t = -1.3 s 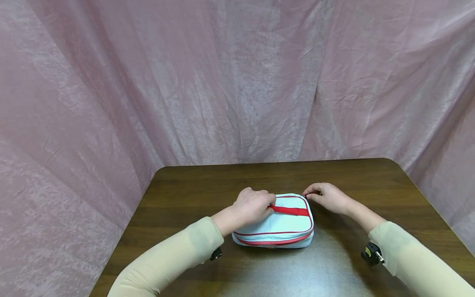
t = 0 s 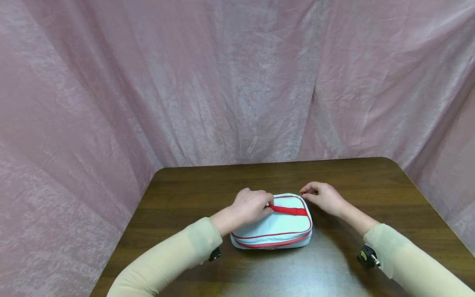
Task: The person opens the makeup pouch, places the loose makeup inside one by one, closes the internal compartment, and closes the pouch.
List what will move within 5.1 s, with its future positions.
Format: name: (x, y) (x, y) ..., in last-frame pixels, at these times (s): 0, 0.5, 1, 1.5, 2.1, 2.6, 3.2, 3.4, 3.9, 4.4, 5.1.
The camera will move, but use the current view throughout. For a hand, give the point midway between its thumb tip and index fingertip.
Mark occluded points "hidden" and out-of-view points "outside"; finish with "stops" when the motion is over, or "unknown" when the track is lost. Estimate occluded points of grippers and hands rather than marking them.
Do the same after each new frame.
left hand: (267, 208) (265, 208) (264, 207) (264, 207) (264, 206) (264, 205) (265, 203) (265, 202) (265, 201) (264, 199) (264, 197)
right hand: (299, 194) (304, 197) (309, 201) (312, 206) (315, 211) (317, 218) (318, 226) (316, 229) (313, 233) (310, 234) (306, 231)

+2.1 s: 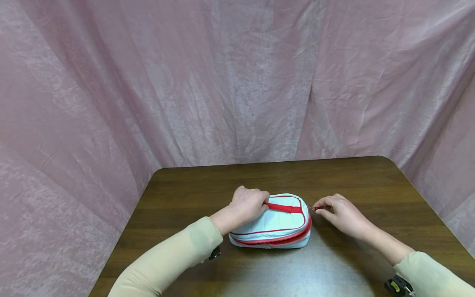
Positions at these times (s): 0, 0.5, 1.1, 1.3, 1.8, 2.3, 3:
right hand: (313, 210) (315, 217) (315, 225) (314, 227) (311, 231) (307, 233) (304, 230)

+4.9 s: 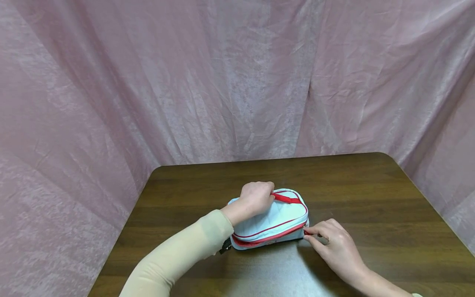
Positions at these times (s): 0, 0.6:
right hand: (300, 235) (278, 241)

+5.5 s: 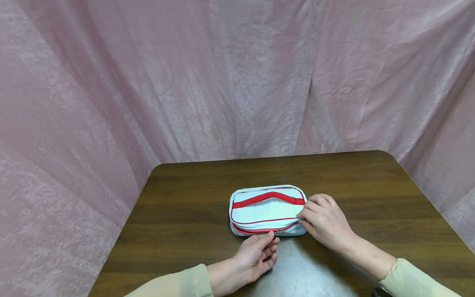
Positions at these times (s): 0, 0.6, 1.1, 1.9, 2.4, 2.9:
left hand: (272, 232) (261, 232) (254, 233) (241, 232) (226, 225) (222, 217)

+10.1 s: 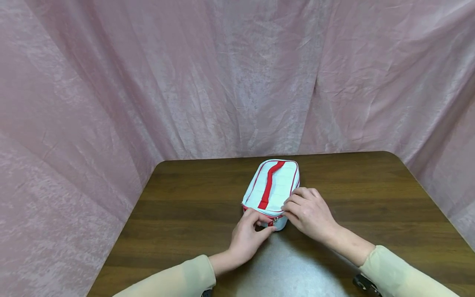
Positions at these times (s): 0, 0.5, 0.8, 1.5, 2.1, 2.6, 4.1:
left hand: (271, 225) (267, 223) (262, 222) (252, 222) (246, 220) (239, 213) (229, 191)
right hand: (281, 210) (279, 211) (279, 211) (277, 211) (278, 211) (278, 212) (292, 183)

